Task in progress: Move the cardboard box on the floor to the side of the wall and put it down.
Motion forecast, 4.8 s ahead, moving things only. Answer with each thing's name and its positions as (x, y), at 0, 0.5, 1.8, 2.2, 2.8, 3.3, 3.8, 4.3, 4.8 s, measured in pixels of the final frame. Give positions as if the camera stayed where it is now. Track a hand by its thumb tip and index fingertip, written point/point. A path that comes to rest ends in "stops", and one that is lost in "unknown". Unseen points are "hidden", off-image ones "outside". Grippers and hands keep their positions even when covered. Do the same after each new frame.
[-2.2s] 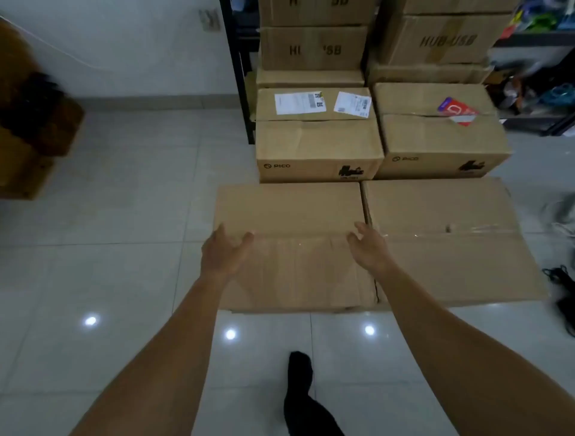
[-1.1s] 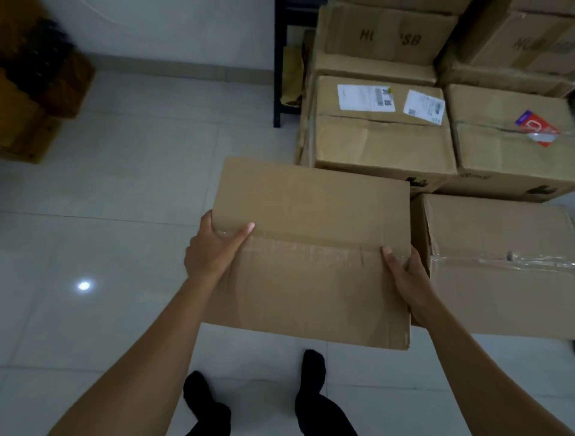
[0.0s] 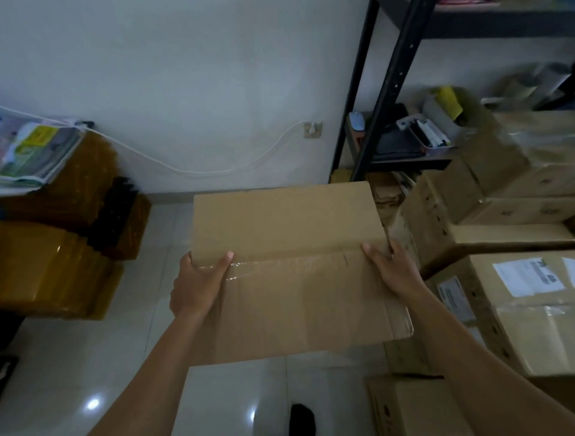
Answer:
plain taped cardboard box: (295, 270) (279, 199) (298, 204) (296, 208) stops
left hand: (230, 250)/(200, 251) (238, 165)/(221, 171) (274, 186)/(263, 183) (294, 162)/(287, 157) (276, 137)/(273, 130) (319, 252)/(321, 231) outside/(456, 435) outside outside
right hand: (364, 241)/(373, 236) (324, 166)/(338, 164) (324, 182)/(336, 179) (308, 161)/(315, 167) (284, 142)/(295, 155) (327, 259)/(348, 273) outside outside outside

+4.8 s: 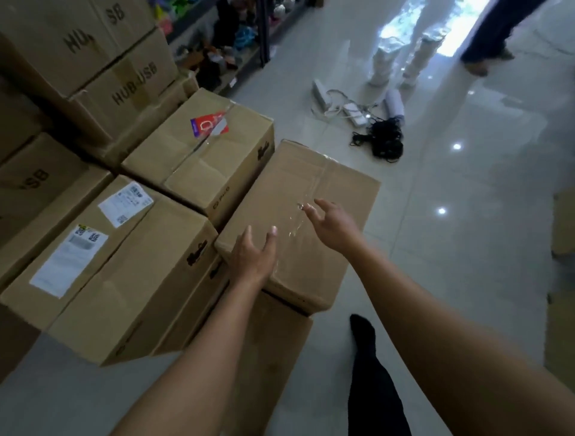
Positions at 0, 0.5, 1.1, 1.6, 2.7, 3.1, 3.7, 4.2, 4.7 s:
cardboard box with torn tape seam: (301, 223) (302, 224) (289, 238) (239, 401) outside outside outside outside outside
left hand: (274, 226)/(247, 222) (271, 239)/(242, 270) (260, 265)/(231, 301) outside unknown
right hand: (306, 203)/(316, 198) (317, 172)/(322, 156) (314, 182)/(318, 167) (277, 330)/(285, 262) unknown

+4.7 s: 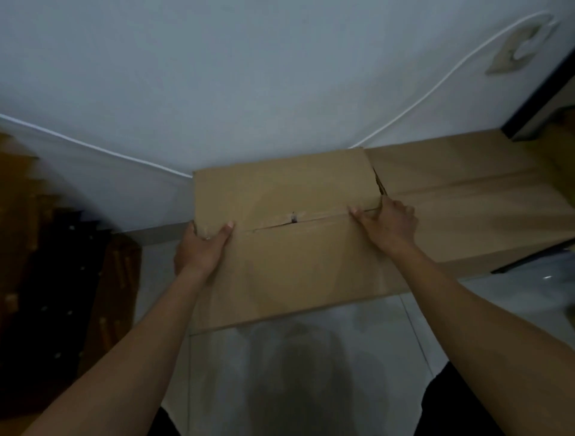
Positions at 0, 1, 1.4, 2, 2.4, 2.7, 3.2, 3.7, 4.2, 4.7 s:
left hand: (234, 219)/(210, 223) (280, 215)/(253, 193) (454, 14)/(301, 36) unknown
right hand: (353, 205)/(380, 205) (318, 210)/(331, 193) (493, 33)/(483, 80) unknown

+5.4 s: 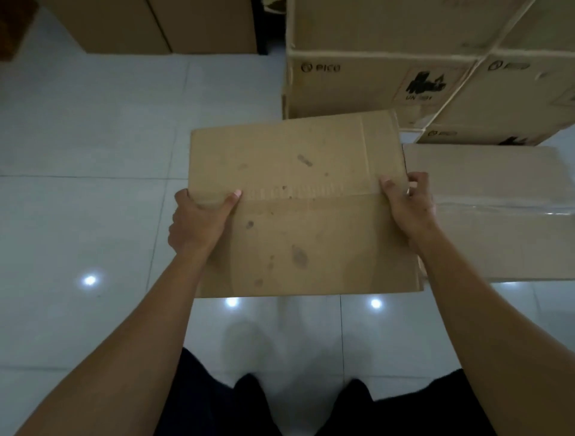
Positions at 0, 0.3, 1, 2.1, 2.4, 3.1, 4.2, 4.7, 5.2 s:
stained cardboard box: (301, 207) (287, 169) outside outside outside outside outside outside outside
left hand: (239, 188)/(191, 191) (110, 71)/(30, 115) unknown
right hand: (383, 177)/(399, 179) (455, 49)/(483, 53) unknown

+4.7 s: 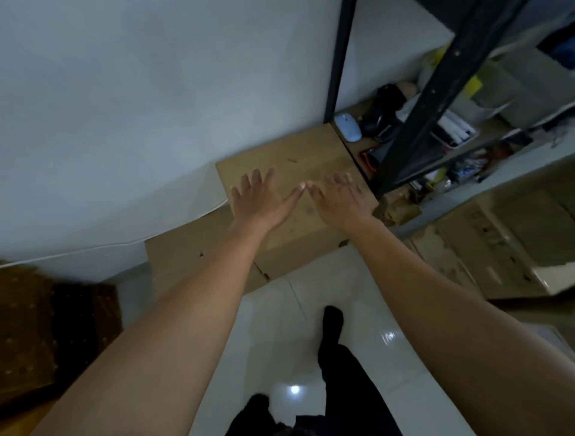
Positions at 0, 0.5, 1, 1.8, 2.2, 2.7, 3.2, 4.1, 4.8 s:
left hand: (302, 183)/(270, 166) (338, 346)/(308, 292) outside outside outside outside outside outside outside
right hand: (310, 182)/(326, 174) (343, 347)/(361, 339) outside outside outside outside outside outside outside

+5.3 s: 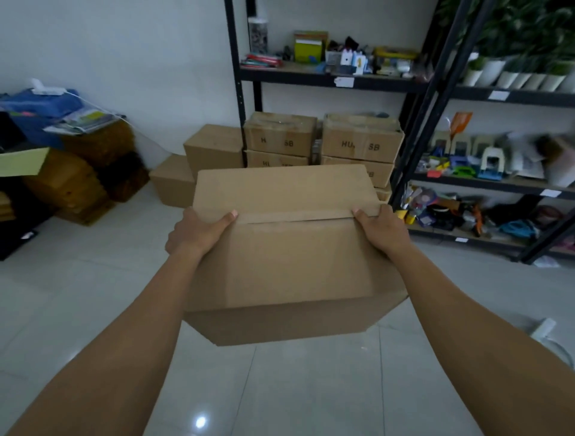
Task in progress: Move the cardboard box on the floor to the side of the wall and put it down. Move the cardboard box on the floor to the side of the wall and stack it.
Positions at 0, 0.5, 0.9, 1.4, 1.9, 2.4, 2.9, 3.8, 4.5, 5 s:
plain taped cardboard box: (292, 245) (197, 246) (126, 222) (95, 187) (107, 163) (120, 144) (150, 141) (178, 147) stops
left hand: (236, 210)/(197, 212) (125, 221)/(95, 233) (46, 199)/(11, 217) (24, 162)/outside (56, 136)/(38, 144) (81, 114)/(73, 122) (123, 114)/(117, 117) (157, 125)/(151, 125) (156, 112)/(158, 110) (124, 103)/(134, 104)
right hand: (357, 205)/(376, 211) (236, 202)/(262, 204) (156, 175)/(179, 179) (117, 146)/(143, 151) (123, 131)/(145, 138) (133, 120)/(150, 127) (160, 121)/(173, 127) (184, 131)/(194, 129) (162, 111)/(172, 116) (128, 105)/(140, 114)

